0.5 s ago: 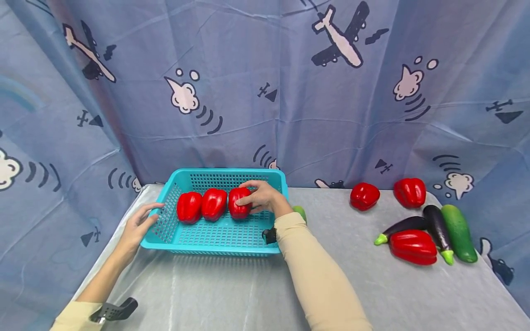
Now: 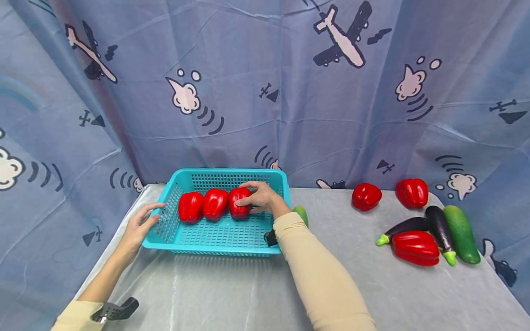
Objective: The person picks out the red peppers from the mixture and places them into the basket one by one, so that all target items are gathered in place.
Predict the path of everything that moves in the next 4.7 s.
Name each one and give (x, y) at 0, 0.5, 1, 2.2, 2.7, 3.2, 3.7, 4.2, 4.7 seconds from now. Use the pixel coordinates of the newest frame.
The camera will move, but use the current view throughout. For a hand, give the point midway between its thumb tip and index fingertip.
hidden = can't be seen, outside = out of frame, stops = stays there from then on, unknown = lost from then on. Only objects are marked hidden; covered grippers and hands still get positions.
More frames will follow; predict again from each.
right hand: (246, 195) (247, 195) (248, 190) (299, 169) (340, 186) (373, 214) (398, 228) (432, 227) (440, 235)

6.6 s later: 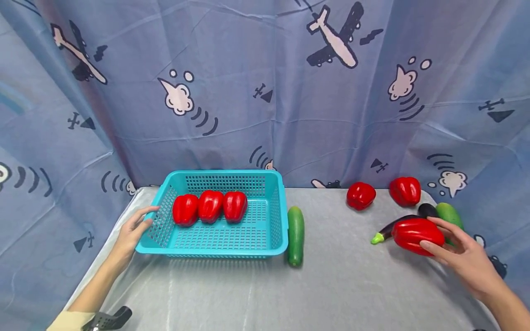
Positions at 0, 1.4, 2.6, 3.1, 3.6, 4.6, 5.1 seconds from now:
red bell pepper: (418, 236) (351, 207) (293, 195) (277, 187) (240, 181) (197, 188) (196, 189)
right hand: (429, 226) (363, 196) (301, 183) (284, 181) (247, 174) (205, 183) (204, 183)

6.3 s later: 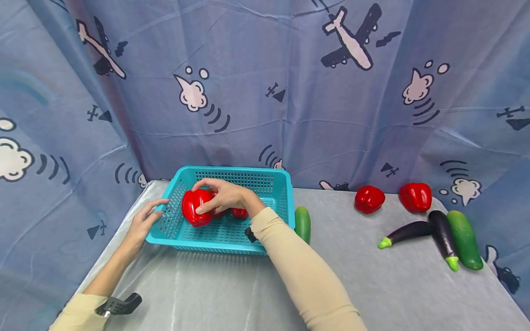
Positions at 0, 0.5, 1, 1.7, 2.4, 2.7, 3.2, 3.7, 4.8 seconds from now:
red bell pepper: (197, 208) (197, 210) (192, 226) (191, 227) stops
right hand: (204, 201) (203, 203) (207, 211) (205, 217) (202, 218) (203, 216) (201, 215) (204, 210) (287, 183)

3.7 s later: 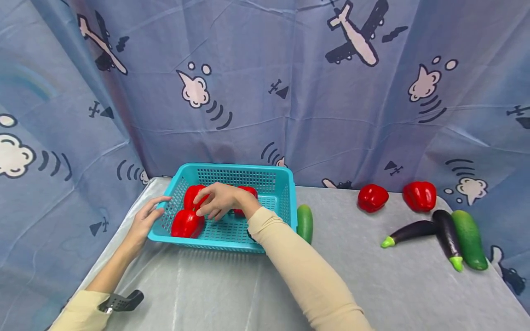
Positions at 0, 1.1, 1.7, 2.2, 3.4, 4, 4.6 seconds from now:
right hand: (205, 208) (289, 182) (368, 197) (392, 207) (388, 190) (383, 194) (383, 192)

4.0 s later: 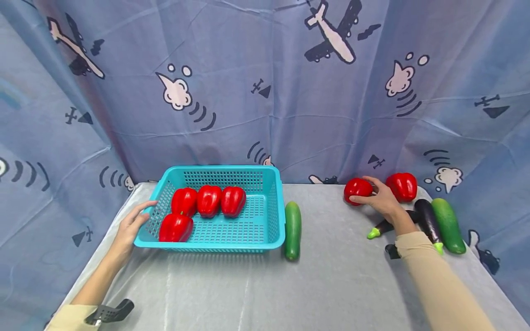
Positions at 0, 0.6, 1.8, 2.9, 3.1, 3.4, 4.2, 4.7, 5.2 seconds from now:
red bell pepper: (358, 191) (358, 190) (326, 191) (284, 184) (273, 187) (255, 192) (217, 211) (201, 217) (197, 217)
right hand: (367, 188) (367, 186) (335, 187) (294, 180) (282, 183) (264, 189) (225, 206) (209, 209) (205, 207)

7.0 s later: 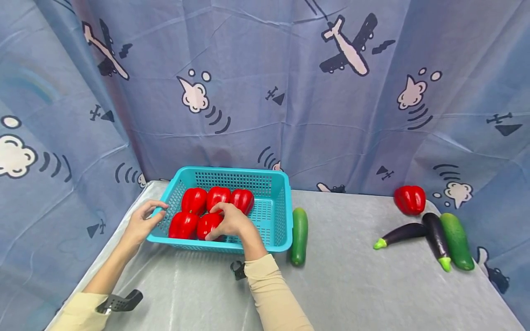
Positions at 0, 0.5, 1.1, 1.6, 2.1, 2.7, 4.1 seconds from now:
right hand: (219, 224) (220, 224) (220, 220) (239, 201) (286, 201) (344, 216) (409, 198)

